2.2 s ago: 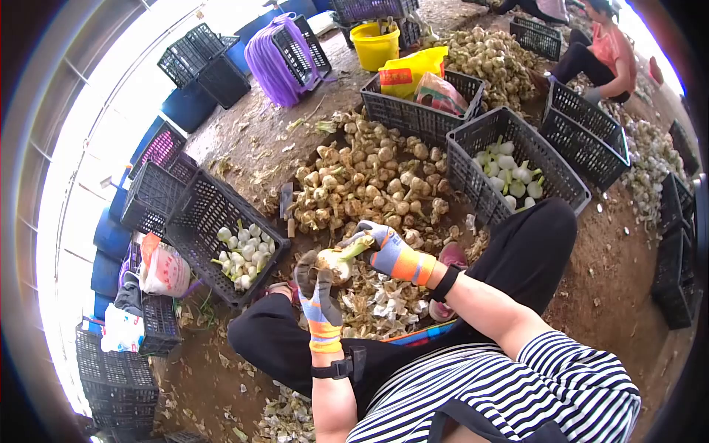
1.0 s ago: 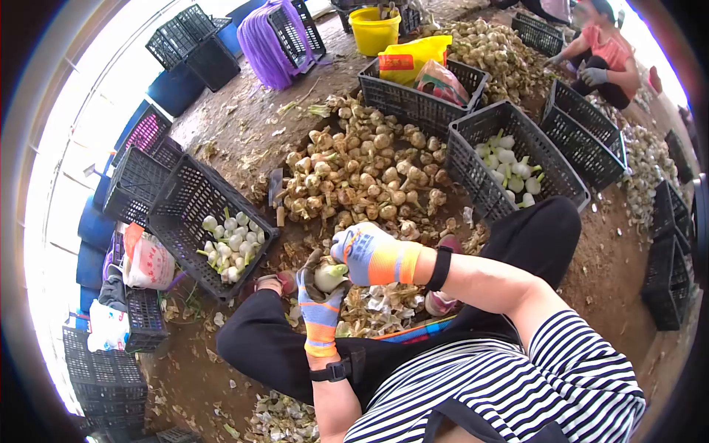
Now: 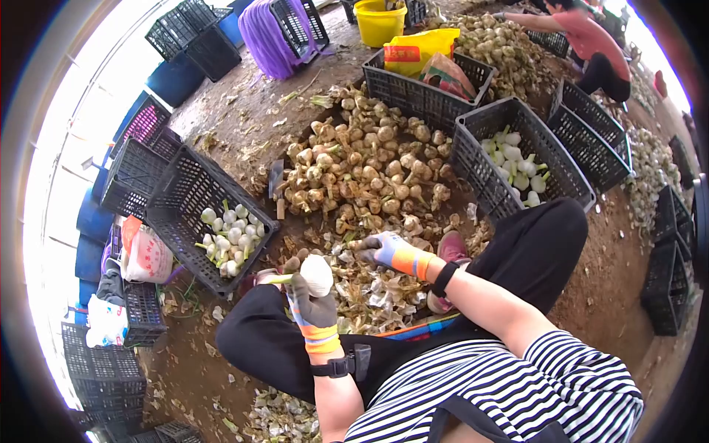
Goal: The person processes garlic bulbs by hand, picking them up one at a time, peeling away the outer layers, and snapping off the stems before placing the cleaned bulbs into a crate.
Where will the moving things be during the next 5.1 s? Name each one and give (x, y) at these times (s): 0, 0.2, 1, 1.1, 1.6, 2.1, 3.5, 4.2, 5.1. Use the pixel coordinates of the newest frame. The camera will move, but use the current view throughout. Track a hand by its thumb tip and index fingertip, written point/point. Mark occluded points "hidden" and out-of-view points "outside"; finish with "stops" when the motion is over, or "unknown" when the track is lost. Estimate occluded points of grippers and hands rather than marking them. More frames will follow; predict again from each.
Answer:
garlic bulb with green stem: (316, 275) (322, 255) (356, 244) (356, 245) (354, 247) (355, 248) (372, 242) hidden hidden
garlic bulb with long thin stem: hidden hidden hidden hidden hidden hidden hidden (377, 217) (347, 237)
left hand: (293, 279)/(295, 259) (322, 265)/(299, 247) (357, 258)/(342, 234) (356, 258)/(343, 236) (357, 262)/(348, 258) (362, 266)/(358, 261) (386, 258)/(350, 222) (358, 238)/(340, 224) (360, 251)/(336, 234)
right hand: (361, 256)/(356, 251) (343, 262)/(329, 240) (370, 237)/(367, 235) (378, 243)/(376, 238) (381, 225)/(382, 219) (380, 246)/(377, 233) (378, 231)/(362, 234) (381, 215)/(379, 209) (363, 236)/(351, 226)

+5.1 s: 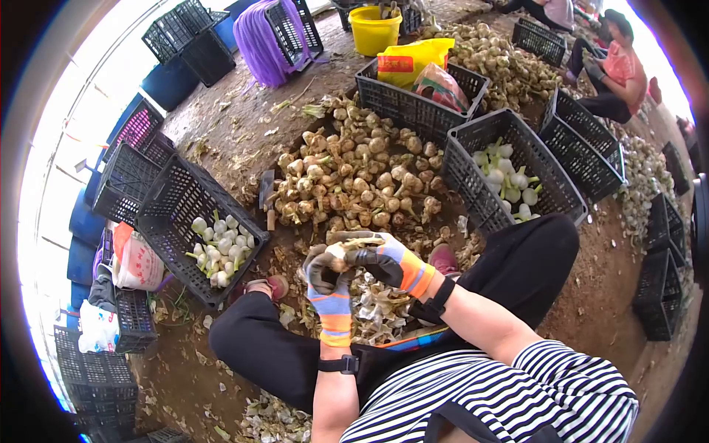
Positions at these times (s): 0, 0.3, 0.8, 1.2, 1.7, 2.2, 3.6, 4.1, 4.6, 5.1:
garlic bulb with long thin stem: (336, 256) (335, 256) (337, 259) (336, 264) (342, 273) (324, 286) (313, 282) (313, 276) (319, 280) (317, 284)
left hand: (349, 268)/(325, 252) (344, 266)/(327, 253) (336, 269)/(320, 252) (329, 269)/(324, 250) (339, 280)/(324, 260) (347, 285)/(312, 256) (332, 283)/(302, 263) (328, 283)/(302, 266) (323, 290)/(305, 265) (336, 291)/(307, 265)
right hand: (351, 255)/(340, 245) (345, 251)/(341, 243) (352, 255)/(347, 243) (353, 264)/(348, 254) (367, 238)/(363, 228) (340, 282)/(333, 269) (331, 277)/(325, 259) (337, 278)/(331, 259) (345, 261)/(339, 243) (336, 275)/(338, 268)

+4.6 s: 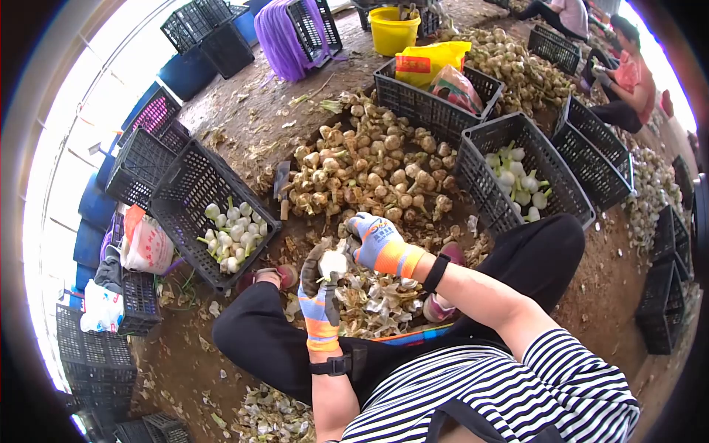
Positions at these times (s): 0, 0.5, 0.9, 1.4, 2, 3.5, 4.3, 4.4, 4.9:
garlic bulb with long thin stem: (332, 264) (330, 268) (334, 270) (337, 268) (349, 284) (367, 256) (369, 246) (369, 247) (367, 252)
left hand: (336, 272)/(319, 249) (349, 275)/(322, 249) (347, 275)/(327, 252) (314, 270)/(309, 262) (305, 268)/(325, 260) (352, 265)/(348, 261) (360, 265)/(351, 256) (358, 267)/(351, 260) (347, 263)/(345, 259)
right hand: (358, 248)/(353, 230) (349, 260)/(351, 254) (351, 258)/(352, 253) (349, 241)/(353, 233) (350, 220)/(344, 216) (368, 274)/(364, 237) (375, 258)/(368, 235) (371, 265)/(373, 232) (374, 261)/(366, 242)

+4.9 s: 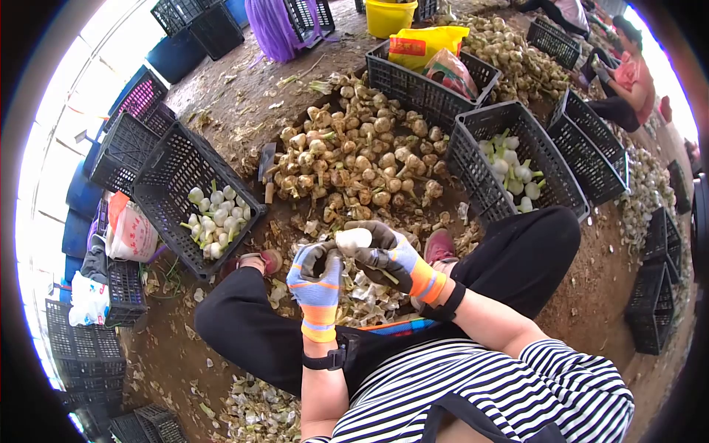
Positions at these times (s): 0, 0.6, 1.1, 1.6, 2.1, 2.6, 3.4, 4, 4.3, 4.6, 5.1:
large garlic bulb with thick stem: hidden hidden hidden hidden hidden hidden (355, 194) (344, 226) (338, 233) stops
left hand: (331, 251)/(329, 246) (343, 255)/(336, 253) (323, 242)/(317, 235) (345, 255)/(340, 249) (333, 251)/(331, 244) (329, 238)/(332, 227) (354, 204)/(337, 186) (363, 238)/(323, 215) (359, 248)/(317, 220) (354, 252)/(319, 229) (356, 248)/(320, 232)
right hand: (361, 249)/(352, 228) (360, 258)/(359, 226) (382, 239)/(363, 246) (362, 256)/(360, 225) (381, 242)/(361, 250) (367, 235)/(348, 239) (373, 189)/(356, 183) (351, 216)/(346, 208) (361, 228)/(352, 212) (349, 228)/(343, 217) (345, 223)/(346, 215)

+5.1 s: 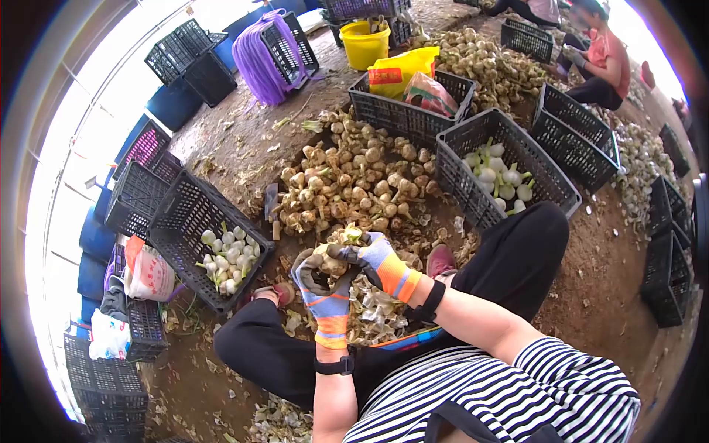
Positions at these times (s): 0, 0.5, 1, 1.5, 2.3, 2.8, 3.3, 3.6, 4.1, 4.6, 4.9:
large garlic bulb with thick stem: (330, 259) (327, 262) (312, 275) (310, 291) (315, 286) (319, 287) (308, 284) (304, 275) (328, 260) (327, 269) (325, 273)
left hand: (350, 268)/(316, 257) (325, 270)/(311, 252) (328, 277)/(297, 259) (320, 295)/(291, 269) (327, 291)/(288, 263) (337, 288)/(300, 258) (323, 284)/(290, 266) (319, 281)/(282, 262) (324, 279)/(302, 263) (345, 282)/(308, 258) (347, 285)/(304, 266)
right hand: (338, 247)/(338, 240) (348, 262)/(342, 248) (333, 273)/(337, 266) (342, 277)/(337, 268) (319, 262)/(322, 259) (332, 268)/(328, 265) (325, 269)/(321, 259) (317, 274)/(309, 252) (335, 259)/(324, 241) (332, 266)/(325, 251) (326, 267)/(318, 253)

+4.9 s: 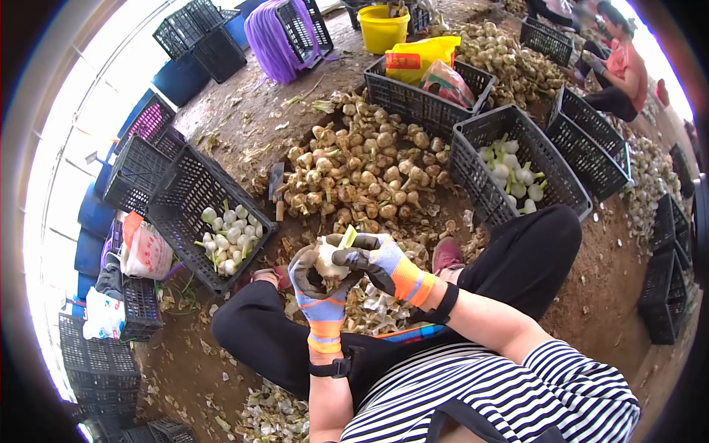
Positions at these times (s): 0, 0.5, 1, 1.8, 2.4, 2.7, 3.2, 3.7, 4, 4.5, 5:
large garlic bulb with thick stem: (331, 259) (322, 262) (327, 259) (332, 259) (348, 252) (350, 259) (358, 249) (394, 206) (526, 142) hidden hidden
garlic bulb with brown skin: hidden hidden hidden hidden hidden hidden hidden hidden (388, 209) (353, 225) (340, 243)
left hand: (357, 275)/(313, 253) (324, 276)/(306, 248) (352, 274)/(312, 250) (341, 273)/(318, 243) (328, 267)/(316, 251) (334, 258)/(326, 251) (283, 265)/(289, 261) (320, 250)/(303, 240) (316, 245)/(305, 242) (356, 230)/(339, 212) (363, 255)/(331, 237)
right hand: (338, 256)/(329, 240) (367, 248)/(347, 243) (349, 257)/(346, 247) (352, 244)/(348, 233) (357, 256)/(343, 233) (360, 271)/(346, 243) (375, 252)/(352, 240) (409, 195)/(394, 191) (388, 211)/(384, 202) (367, 211)/(360, 210) (345, 232)/(345, 231)

